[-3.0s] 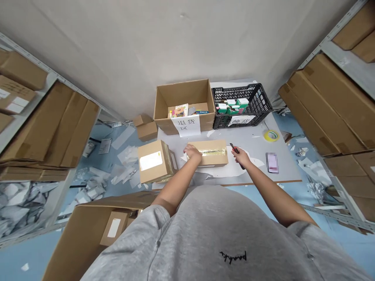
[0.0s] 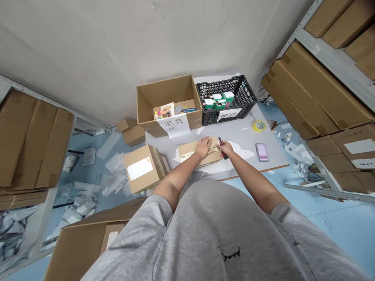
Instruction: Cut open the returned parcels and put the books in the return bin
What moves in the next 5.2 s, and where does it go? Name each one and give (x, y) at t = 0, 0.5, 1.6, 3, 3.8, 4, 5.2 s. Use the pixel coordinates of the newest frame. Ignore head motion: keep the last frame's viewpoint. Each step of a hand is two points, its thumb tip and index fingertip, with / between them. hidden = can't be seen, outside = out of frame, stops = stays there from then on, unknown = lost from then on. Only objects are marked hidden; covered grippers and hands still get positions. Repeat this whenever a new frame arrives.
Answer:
red and black utility knife: (223, 148) (222, 148) (225, 154) (213, 149) (220, 162) (223, 161) (218, 148)
left hand: (215, 151)/(213, 140) (219, 161)/(214, 149) (220, 152)/(215, 150) (195, 154)/(179, 151) (194, 154)/(189, 137) (193, 153)/(182, 142) (205, 150)/(200, 139)
right hand: (214, 145)/(219, 146) (215, 144)/(218, 145) (224, 155)/(222, 150) (206, 152)/(212, 148) (209, 162)/(218, 159) (212, 160)/(220, 159) (209, 152)/(216, 147)

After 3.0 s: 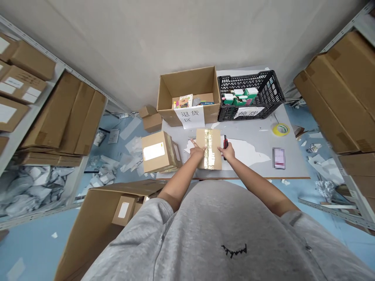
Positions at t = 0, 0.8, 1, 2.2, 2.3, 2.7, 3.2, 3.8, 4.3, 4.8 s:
red and black utility knife: (225, 145) (230, 160) (234, 160) (231, 145) (230, 145) (230, 146) (229, 145) (230, 144) (223, 151) hidden
left hand: (206, 148)/(191, 142) (205, 147)/(202, 130) (204, 146)/(195, 133) (216, 144)/(213, 133) (216, 144)/(213, 133) (216, 144)/(213, 133) (216, 142)/(212, 134) (219, 145)/(217, 133) (219, 142)/(217, 133) (220, 141)/(216, 133)
right hand: (218, 148)/(224, 145) (219, 158)/(228, 157) (222, 156)/(230, 157) (220, 148)/(229, 144) (221, 148)/(229, 144) (220, 147)/(229, 145) (220, 144)/(227, 143) (224, 145)/(229, 143) (223, 146)/(222, 147) unknown

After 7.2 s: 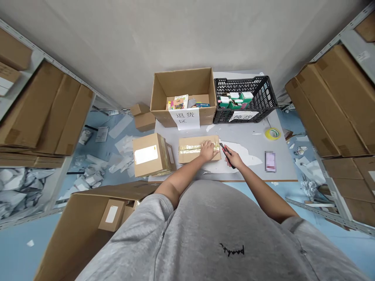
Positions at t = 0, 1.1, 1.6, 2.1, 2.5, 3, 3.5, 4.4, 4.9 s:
left hand: (219, 151)/(214, 148) (217, 150)/(214, 148) (204, 150)/(202, 141) (196, 150)/(193, 140) (197, 146)/(196, 141) (193, 157)/(192, 146) (196, 156)/(191, 143) (182, 149)/(178, 139) (186, 152)/(185, 143)
right hand: (224, 152)/(224, 146) (222, 155)/(223, 149) (227, 153)/(232, 148) (220, 145)/(220, 138) (208, 153)/(209, 146) (212, 160)/(213, 162) (210, 163)/(214, 151) (213, 153)/(218, 137) (226, 151)/(226, 140)

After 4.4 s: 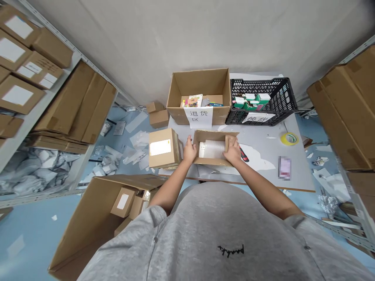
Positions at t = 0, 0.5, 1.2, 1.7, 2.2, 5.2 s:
taped cardboard parcel: (213, 149) (216, 151) (216, 147) (217, 143) (211, 140) (221, 143)
white wrapping sheet: (213, 149) (213, 149) (213, 149) (213, 149) (213, 149) (222, 143)
left hand: (194, 146)/(191, 135) (197, 149)/(197, 140) (201, 131)/(198, 131) (206, 138)/(206, 137) (206, 137)/(205, 139) (217, 139)/(216, 139)
right hand: (224, 152)/(231, 137) (238, 151)/(238, 140) (225, 164)/(239, 143) (225, 163)/(234, 141) (226, 162)/(229, 136) (222, 146)/(219, 138)

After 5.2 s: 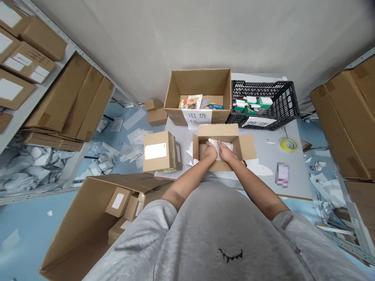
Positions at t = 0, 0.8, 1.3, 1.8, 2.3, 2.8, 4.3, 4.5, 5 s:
white illustrated book: hidden (218, 140) (220, 126) (217, 124) (218, 124) (216, 121) (215, 125) (218, 120) (214, 124)
white wrapping sheet: (220, 148) (212, 155) stops
left hand: (215, 144)/(214, 143) (213, 137)/(217, 135) (212, 126)/(211, 124) (208, 127)/(207, 124) (210, 126)/(207, 120) (217, 122)/(219, 123) (213, 122)/(199, 116) (217, 122)/(212, 121) (204, 116)/(205, 116)
right hand: (220, 151)/(218, 142) (223, 143)/(228, 129) (230, 124)/(229, 121) (239, 126)/(228, 127) (229, 127)/(228, 122) (218, 134)/(217, 124) (227, 130)/(229, 127) (224, 132)/(224, 128) (226, 129)/(229, 123)

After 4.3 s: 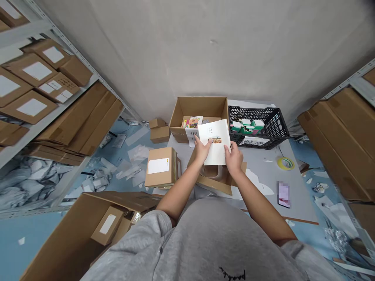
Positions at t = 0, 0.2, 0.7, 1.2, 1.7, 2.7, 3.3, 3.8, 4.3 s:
taped cardboard parcel: (214, 172) (214, 172) (214, 172) (214, 172) (214, 172) (214, 172) (214, 172) (212, 170) (229, 174)
white illustrated book: (215, 142) (217, 138) (214, 142) (220, 141) (220, 142) (196, 110) (196, 124) stops
white wrapping sheet: (212, 172) (212, 172) (212, 172) (212, 172) (212, 172) (212, 172) (212, 172) (208, 170) (224, 172)
left hand: (213, 140)/(201, 135) (217, 139)/(213, 139) (206, 134)/(206, 135) (211, 140)/(209, 140) (212, 142)/(210, 143) (185, 111)/(184, 108) (191, 120)/(187, 115) (201, 153)/(195, 153) (216, 159)/(215, 158)
right hand: (226, 146)/(227, 144) (223, 148)/(223, 145) (225, 146)/(227, 140) (232, 144)/(231, 142) (235, 146)/(233, 143) (201, 113)/(205, 105) (200, 123)/(201, 118) (242, 158)/(242, 154) (274, 195)/(275, 188)

